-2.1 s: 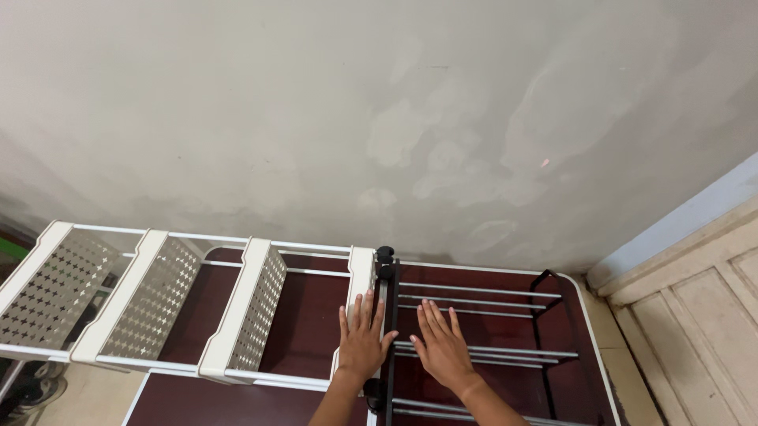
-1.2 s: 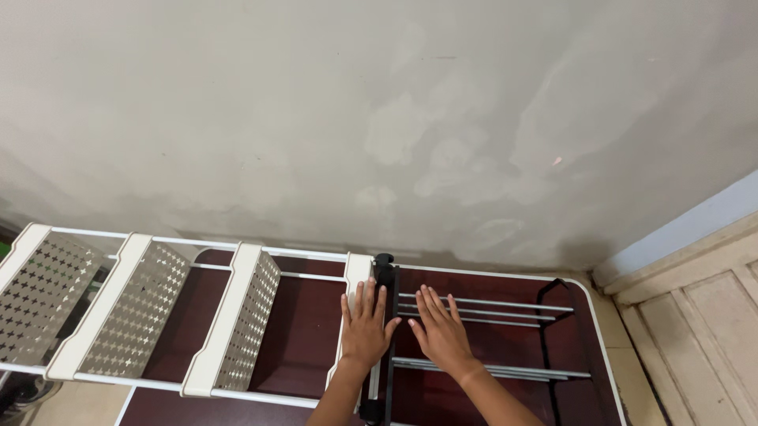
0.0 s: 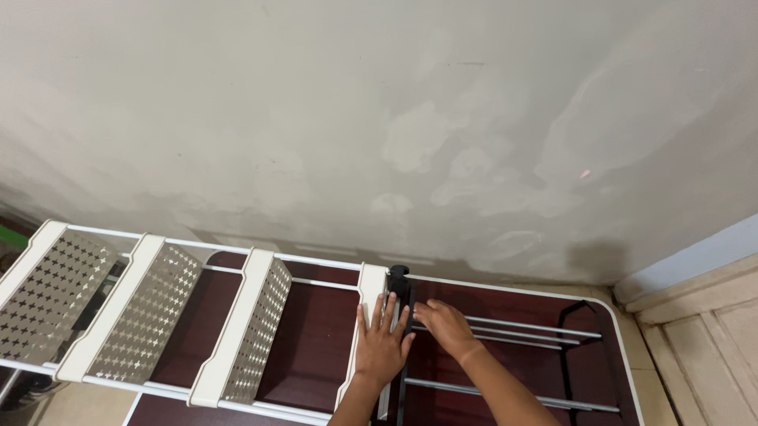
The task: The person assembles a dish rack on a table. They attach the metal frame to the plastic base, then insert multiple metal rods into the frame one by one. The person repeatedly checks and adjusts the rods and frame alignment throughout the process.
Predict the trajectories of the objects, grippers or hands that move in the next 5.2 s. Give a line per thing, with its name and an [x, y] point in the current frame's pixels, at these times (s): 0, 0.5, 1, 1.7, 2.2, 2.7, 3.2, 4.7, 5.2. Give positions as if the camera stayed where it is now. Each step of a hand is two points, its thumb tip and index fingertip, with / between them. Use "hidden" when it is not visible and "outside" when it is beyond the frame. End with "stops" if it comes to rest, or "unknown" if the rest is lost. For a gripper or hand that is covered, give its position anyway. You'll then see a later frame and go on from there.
left hand: [412, 335]/[405, 306] [409, 335]/[404, 306] [410, 335]/[403, 306] [415, 336]/[407, 306] [414, 338]/[404, 308] [408, 356]/[398, 323] [406, 358]/[399, 327] [402, 425]/[397, 378] outside/[401, 382]
right hand: [416, 316]/[417, 309] [414, 317]/[416, 308] [413, 318]/[420, 305] [417, 328]/[418, 304] [419, 339]/[424, 305] [417, 384]/[413, 340] [420, 382]/[412, 354] outside outside

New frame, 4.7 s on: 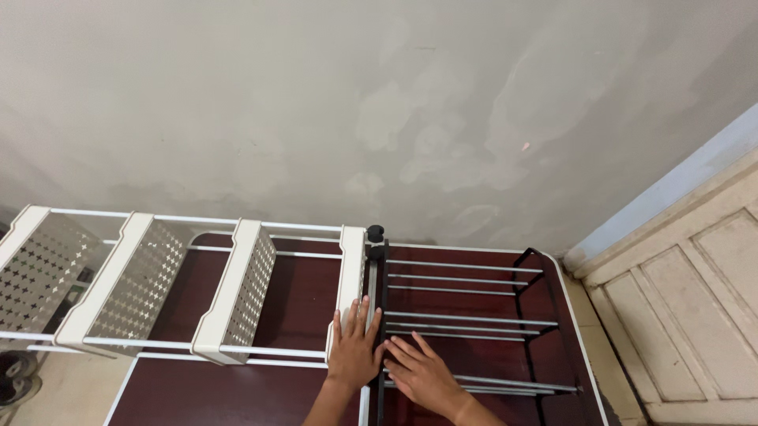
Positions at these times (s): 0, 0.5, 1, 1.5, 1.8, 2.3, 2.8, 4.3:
left hand: [383, 344]/[377, 308] [385, 347]/[380, 312] [383, 345]/[382, 310] [409, 350]/[402, 317] [436, 368]/[430, 334] [474, 397]/[469, 361] [502, 421]/[496, 383] outside/[552, 423]
right hand: [391, 379]/[386, 363] [391, 378]/[389, 348] [402, 374]/[404, 344] [429, 370]/[434, 336] [453, 379]/[459, 344] [488, 396]/[493, 363] [512, 404]/[520, 372] outside/[575, 422]

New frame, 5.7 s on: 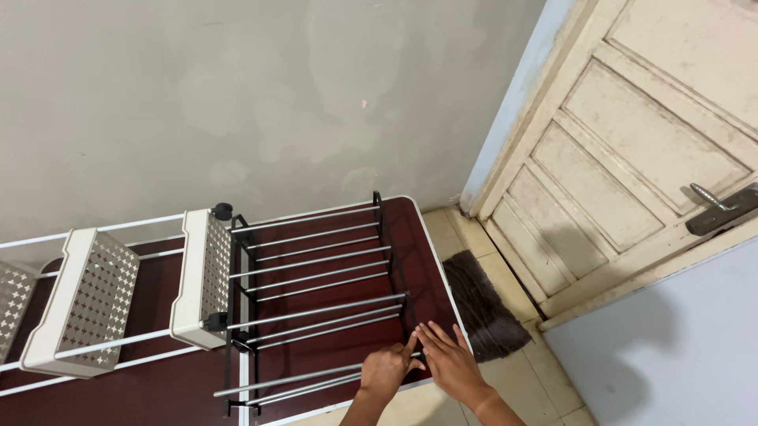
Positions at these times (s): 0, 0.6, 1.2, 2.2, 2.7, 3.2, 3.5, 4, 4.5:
silver metal rod: [317, 374] [312, 361] [310, 305] [355, 254] [394, 244] [423, 254] [424, 261] [422, 274] [418, 275]
left hand: [422, 366]/[415, 332] [409, 366]/[400, 317] [358, 337]/[379, 299] [365, 310]/[363, 277] [402, 318]/[386, 286] [433, 323]/[416, 294] [444, 325]/[424, 294] stops
right hand: [427, 352]/[418, 329] [429, 357]/[420, 326] [396, 349]/[396, 322] [392, 339]/[391, 309] [422, 324]/[423, 297] [442, 326]/[444, 300] [444, 333]/[444, 304] [436, 334]/[440, 311] [434, 334]/[437, 311]

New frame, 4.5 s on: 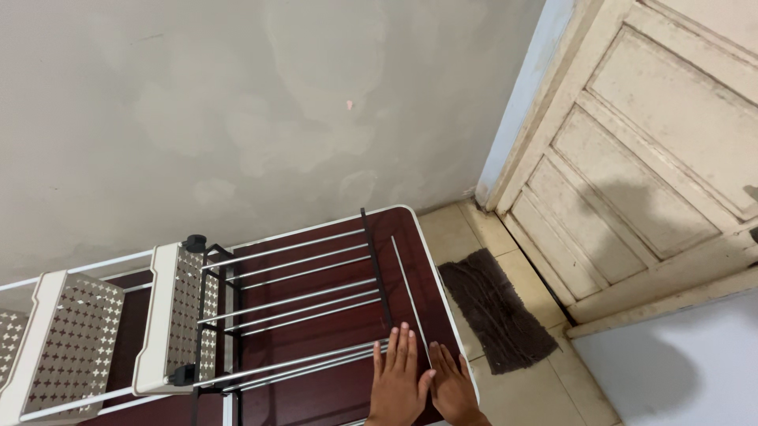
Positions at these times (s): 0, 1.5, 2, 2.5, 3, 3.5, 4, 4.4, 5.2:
silver metal rod: [295, 362] [295, 362] [287, 369] [285, 371] [285, 368] [284, 369] [285, 375] stops
left hand: [433, 368]/[408, 331] [373, 349]/[386, 321] [394, 354]/[385, 320] [394, 355]/[385, 320] [394, 356]/[385, 320] [394, 356]/[385, 318] [381, 344]/[379, 344] [386, 339]/[378, 348] [375, 345]/[387, 332]
right hand: [428, 371]/[432, 343] [391, 363]/[396, 326] stops

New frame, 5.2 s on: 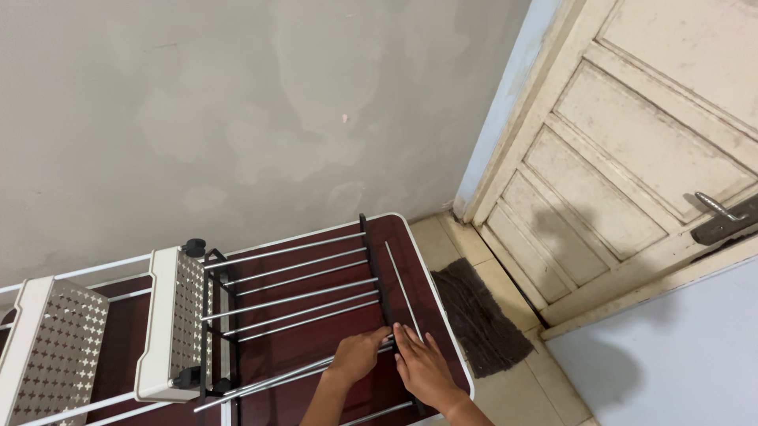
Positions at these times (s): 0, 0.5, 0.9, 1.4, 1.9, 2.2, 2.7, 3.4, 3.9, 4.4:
silver metal rod: [294, 374] [292, 373] [293, 372] [292, 368] [294, 376] [294, 380] [287, 377] [308, 309] [387, 267] [422, 295]
left hand: [377, 343]/[388, 331] [382, 343]/[389, 332] [397, 344]/[388, 338] [398, 345]/[386, 340] [392, 343]/[388, 331] [385, 344]/[388, 327] [385, 343]/[378, 325] [390, 341]/[407, 307] [417, 325]/[406, 289] [426, 343]/[404, 311]
right hand: [398, 356]/[398, 325] [398, 356]/[397, 326] [398, 357]/[399, 326] [398, 356]/[397, 326] [399, 357]/[399, 325] [399, 357]/[400, 324] [398, 357]/[403, 324] [405, 342]/[401, 322] [438, 340]/[441, 319] [450, 360]/[452, 339]

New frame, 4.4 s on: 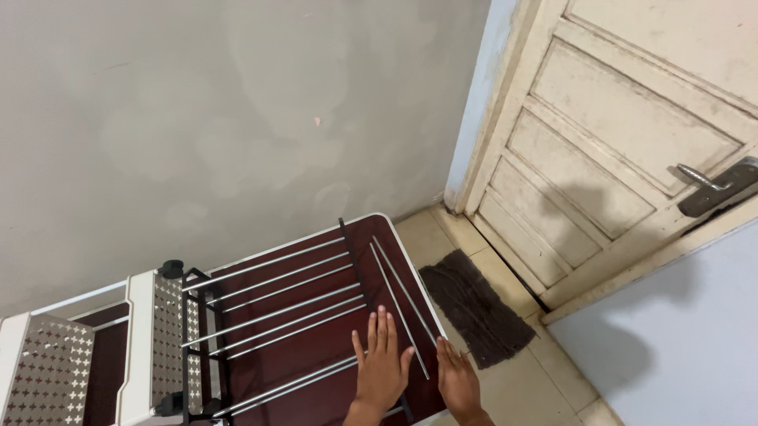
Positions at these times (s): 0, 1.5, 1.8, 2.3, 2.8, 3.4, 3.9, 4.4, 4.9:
silver metal rod: [271, 315] [271, 315] [271, 315] [271, 315] [271, 315] [269, 324] [268, 323] [270, 328] [258, 297]
left hand: [411, 346]/[387, 315] [399, 348]/[376, 320] [383, 343]/[363, 318] [362, 326]/[351, 302] [352, 310]/[348, 282] [353, 304]/[363, 287] [355, 301]/[366, 286] [350, 302]/[365, 283] [345, 309]/[354, 272]
right hand: [441, 359]/[442, 337] [421, 361]/[420, 341] [410, 343]/[409, 322] [389, 318]/[388, 294] [366, 310]/[374, 284] [370, 304]/[373, 286] [375, 302]/[377, 285] [374, 301]/[376, 284] [365, 305]/[373, 283]

